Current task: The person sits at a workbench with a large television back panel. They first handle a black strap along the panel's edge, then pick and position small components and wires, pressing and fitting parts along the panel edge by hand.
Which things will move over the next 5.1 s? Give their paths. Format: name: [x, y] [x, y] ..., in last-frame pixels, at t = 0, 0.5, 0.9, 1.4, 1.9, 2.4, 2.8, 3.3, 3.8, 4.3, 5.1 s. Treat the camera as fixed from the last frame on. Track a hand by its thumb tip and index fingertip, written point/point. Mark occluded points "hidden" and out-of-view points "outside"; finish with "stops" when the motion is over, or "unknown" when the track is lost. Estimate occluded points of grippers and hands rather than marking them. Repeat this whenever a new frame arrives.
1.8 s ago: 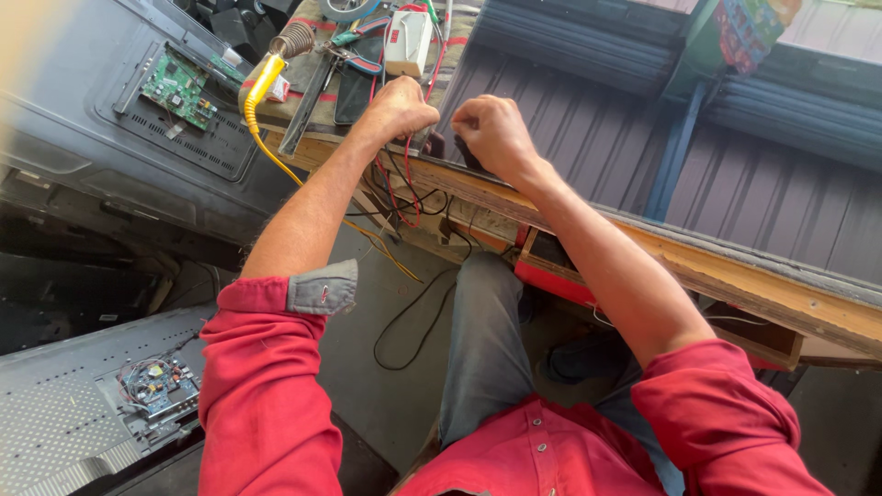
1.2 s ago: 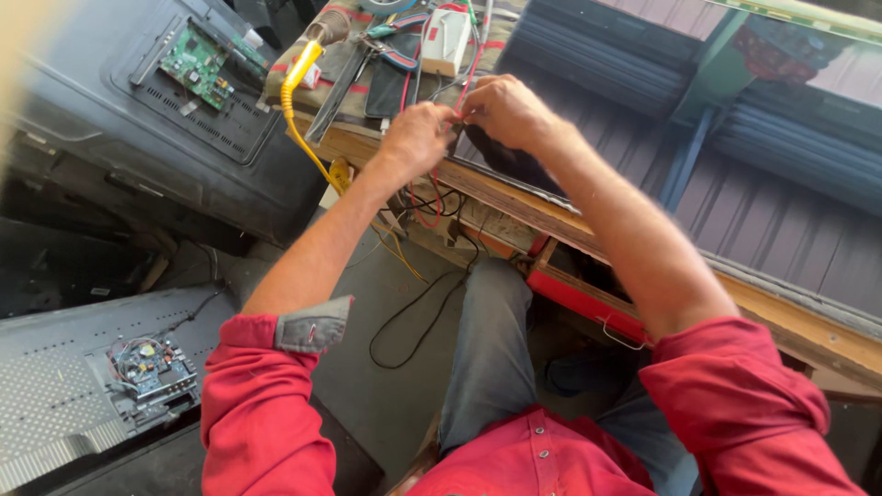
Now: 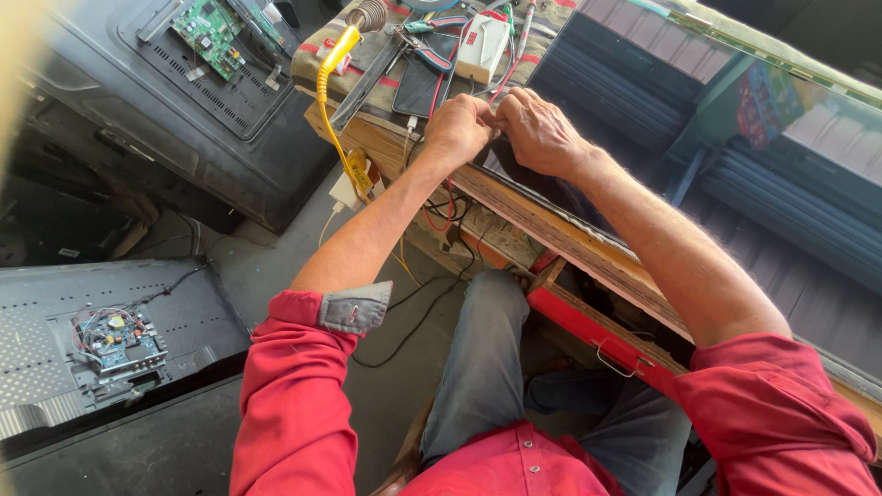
thin strip of edge tape: [495, 121] [491, 128] [488, 130] [496, 130] [482, 134] [494, 128] [491, 138] [497, 146] [481, 143] [488, 141] [488, 139]
left hand: [499, 132]/[493, 125] [491, 127]/[485, 127] [495, 118]/[488, 121] [495, 136]/[491, 130] [483, 129]/[477, 128] [485, 144]/[485, 139] [484, 138]/[481, 137] [487, 138]/[477, 138] [482, 138]/[475, 143] [485, 150]/[481, 144] [478, 152]/[478, 147]
right hand: [501, 125]/[505, 119] [500, 132]/[501, 125] [493, 137]/[496, 130] [501, 121]/[507, 117] [488, 143]/[487, 135] [498, 121]/[498, 119] [504, 135]/[503, 135] [506, 148]/[508, 143] [490, 149]/[488, 144] [495, 135]/[498, 131] [496, 129]/[500, 133]

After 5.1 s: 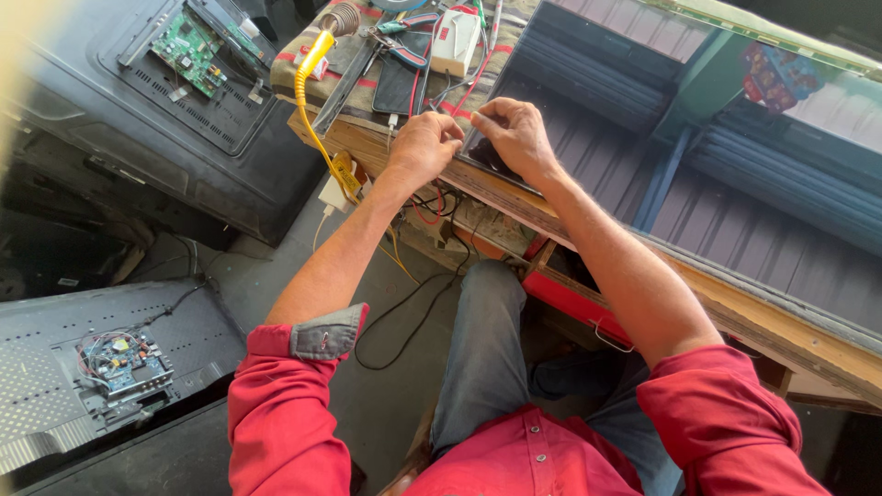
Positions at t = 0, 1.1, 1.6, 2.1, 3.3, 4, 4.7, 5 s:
thin strip of edge tape: [467, 128] [459, 130] [469, 144] [466, 146] [469, 148] [469, 148] [457, 145] [456, 147]
left hand: [459, 141]/[459, 137] [446, 135]/[440, 141] [458, 151]/[464, 146] [454, 149]/[457, 145] [460, 148]/[456, 141] [451, 151]/[447, 137] [451, 143]/[443, 142] [450, 144]/[454, 139]
right hand: [475, 117]/[479, 121] [475, 123]/[476, 120] [479, 142]/[479, 136] [477, 141]/[479, 137] [481, 140]/[483, 135] [482, 140]/[482, 136] [462, 152]/[465, 147] [464, 138]/[469, 136]

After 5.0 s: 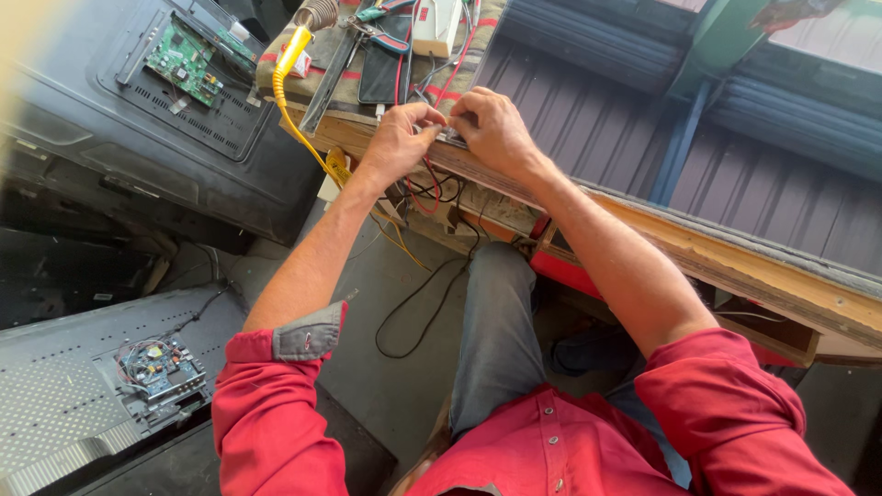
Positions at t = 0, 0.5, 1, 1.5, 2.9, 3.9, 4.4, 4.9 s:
left hand: [440, 126]/[444, 121] [448, 144]/[451, 129] [447, 139]/[442, 139] [447, 141]/[450, 132] [445, 143]/[444, 142] [449, 137]/[445, 139] [440, 147]/[430, 155] [442, 145]/[438, 131]
right hand: [452, 119]/[457, 117] [445, 181]/[470, 186] [449, 213]/[465, 211] [453, 211]/[472, 212] [469, 175]/[472, 152] [470, 147]/[467, 139] [470, 131]/[477, 127] [459, 130]/[472, 124]

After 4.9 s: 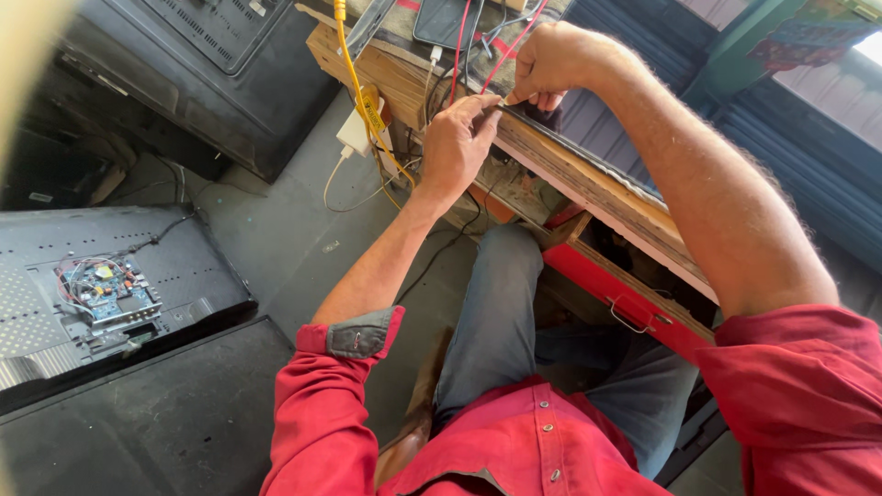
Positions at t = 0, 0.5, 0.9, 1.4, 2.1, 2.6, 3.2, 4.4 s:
right hand: [515, 99]/[529, 96] [509, 102]/[525, 96] [509, 98]/[526, 95] [510, 103]/[524, 97] [525, 148]/[538, 113] stops

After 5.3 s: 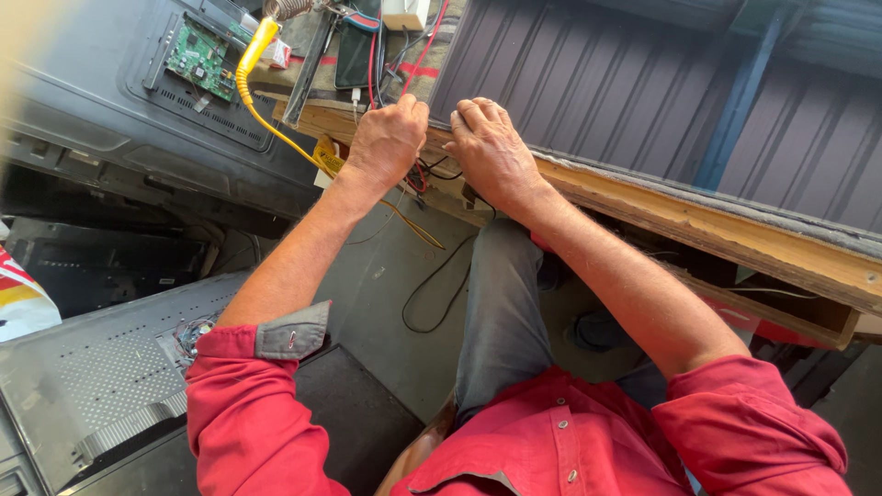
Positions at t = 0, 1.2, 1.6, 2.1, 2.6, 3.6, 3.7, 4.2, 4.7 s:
thin strip of edge tape: [429, 121] [417, 118] [424, 116] [426, 118] [412, 118] [408, 115] [406, 115] [404, 118] [417, 114]
left hand: [418, 127]/[415, 123] [416, 118]/[417, 112] [420, 116]/[417, 117] [416, 119]/[412, 120] [395, 122]/[401, 112] [396, 128]/[403, 112] [396, 127]/[402, 110] [397, 127]/[402, 110] [416, 116]/[411, 116]
right hand: [447, 152]/[455, 113] [445, 146]/[451, 115] [447, 143]/[451, 113] [447, 142]/[451, 115] [435, 117]/[436, 113] [425, 117]/[427, 106] stops

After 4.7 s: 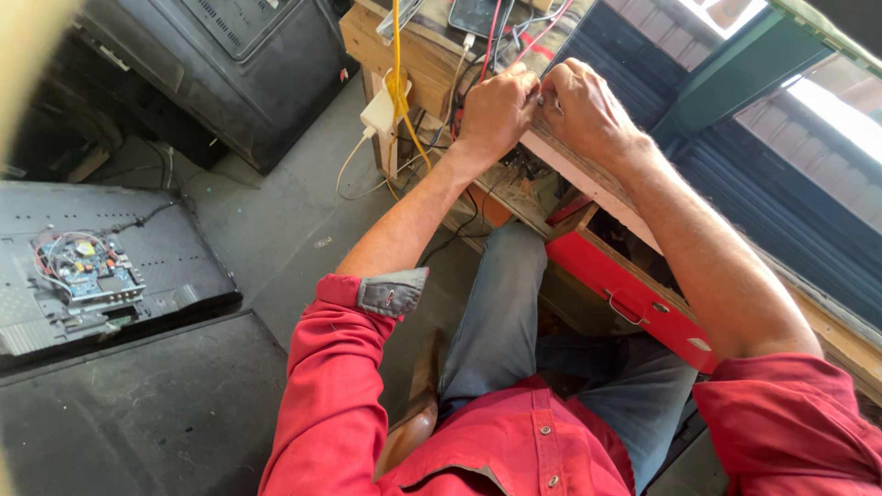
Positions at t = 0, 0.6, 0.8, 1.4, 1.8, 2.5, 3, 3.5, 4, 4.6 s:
thin strip of edge tape: [542, 91] [547, 85] [542, 89] [558, 92] [563, 89] [570, 101] [567, 99] [572, 110] [578, 111] [581, 107]
left hand: [539, 92]/[533, 90] [546, 83]/[539, 82] [547, 78]/[543, 75] [548, 93]/[541, 92] [560, 85]/[555, 83] [557, 100]/[557, 97] [563, 102]/[564, 94] [567, 106]/[566, 104] [568, 119]/[569, 112] [578, 106]/[577, 102]
right hand: [545, 97]/[552, 91] [542, 101]/[549, 89] [545, 95]/[550, 89] [567, 90]/[567, 89] [557, 99]/[561, 95] [579, 98]/[579, 97] [573, 102]/[574, 97] [580, 116]/[579, 111] [590, 110]/[592, 107] [581, 120]/[577, 113]

